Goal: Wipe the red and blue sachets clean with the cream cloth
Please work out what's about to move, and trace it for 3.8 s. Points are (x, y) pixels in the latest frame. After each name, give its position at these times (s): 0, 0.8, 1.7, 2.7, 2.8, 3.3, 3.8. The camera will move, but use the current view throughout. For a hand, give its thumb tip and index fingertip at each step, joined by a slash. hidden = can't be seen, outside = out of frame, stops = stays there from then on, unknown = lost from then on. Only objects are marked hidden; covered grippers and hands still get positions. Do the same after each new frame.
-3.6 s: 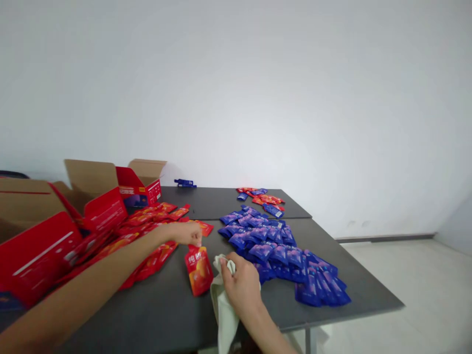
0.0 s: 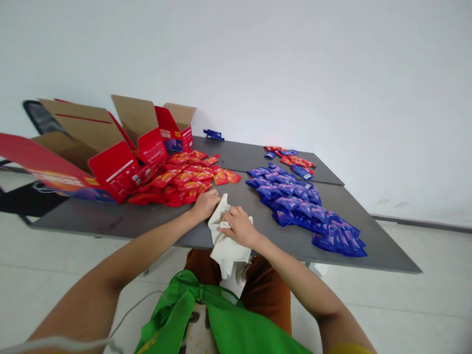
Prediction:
cream cloth: (229, 239) (238, 241) (249, 250) (254, 242) stops
red sachet: (231, 207) (223, 207) (231, 208) (201, 199) (207, 200) hidden hidden
left hand: (220, 202)/(218, 207) (222, 202)/(220, 205) (219, 203)/(229, 200) (197, 184)/(205, 171) (197, 204)/(215, 193) (191, 172)/(202, 172) (167, 163)/(182, 159)
right hand: (217, 230)/(222, 224) (226, 224)/(233, 217) (237, 240)/(243, 228) (257, 224)/(260, 217) stops

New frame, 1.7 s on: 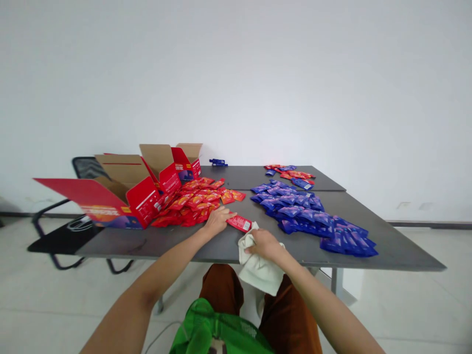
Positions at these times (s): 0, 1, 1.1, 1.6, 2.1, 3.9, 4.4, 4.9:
cream cloth: (260, 262) (263, 253) (264, 251) (264, 250) (262, 250) hidden hidden hidden
red sachet: (239, 223) (211, 216) (216, 217) hidden hidden hidden hidden hidden
left hand: (227, 219)/(236, 216) (207, 203)/(213, 193) (208, 222)/(223, 211) (202, 193)/(211, 193) (182, 189)/(193, 185) (283, 171)/(284, 173) (290, 180)/(298, 174) (281, 171)/(285, 170)
right hand: (247, 252)/(251, 240) (264, 235)/(265, 228) stops

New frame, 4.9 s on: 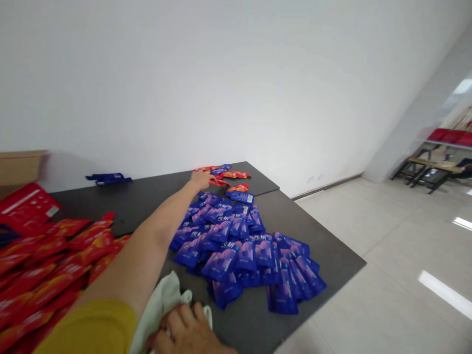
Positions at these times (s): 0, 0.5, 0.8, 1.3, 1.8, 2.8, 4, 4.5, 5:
cream cloth: hidden (152, 340) (153, 328) (118, 318) outside outside outside outside outside
red sachet: (214, 181) (121, 240) (74, 351) outside hidden hidden outside hidden hidden
red sachet: (221, 183) (150, 221) (105, 317) (112, 304) (118, 293) stops
left hand: (208, 182)/(214, 179) (98, 251)/(121, 223) outside/(73, 333) outside outside outside outside outside outside

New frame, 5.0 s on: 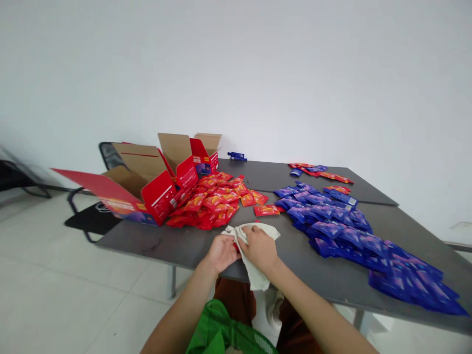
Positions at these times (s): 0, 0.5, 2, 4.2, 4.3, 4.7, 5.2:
cream cloth: (252, 250) (259, 242) (293, 261) (265, 251) (266, 252) (284, 250) (248, 252)
red sachet: (267, 209) (267, 209) (267, 209) hidden hidden (262, 249) hidden
left hand: (237, 240)/(242, 233) (233, 254)/(247, 234) (217, 184)/(214, 187) unknown
right hand: (240, 235)/(244, 230) (248, 236)/(252, 226) (292, 259)/(291, 251) (254, 247)/(259, 237) (255, 247)/(260, 238) (278, 237)/(281, 233) (248, 245)/(252, 236)

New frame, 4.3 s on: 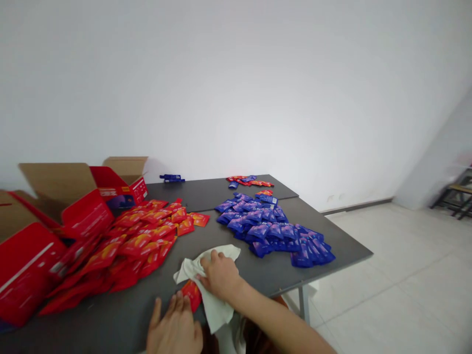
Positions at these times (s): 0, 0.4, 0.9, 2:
cream cloth: (211, 282) (227, 271) (188, 294) (225, 299)
red sachet: hidden (203, 283) hidden (143, 237)
right hand: (197, 283)/(203, 269) (220, 260)/(224, 254) (187, 287)/(191, 272) (218, 278)/(225, 274)

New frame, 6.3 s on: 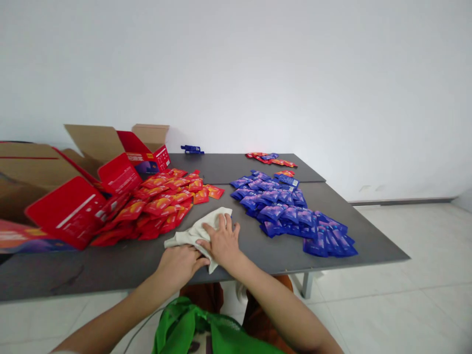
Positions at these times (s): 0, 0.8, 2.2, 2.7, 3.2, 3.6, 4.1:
cream cloth: (202, 234) (207, 228) (205, 247) (212, 248) (220, 259) (233, 264) (228, 267)
left hand: (205, 262)/(200, 263) (213, 251)/(202, 260) unknown
right hand: (196, 244)/(204, 228) (203, 238)/(201, 222) (203, 236)/(196, 224) (208, 234)/(204, 229) (216, 243)/(213, 239) (235, 255)/(229, 246) (231, 257)/(225, 245)

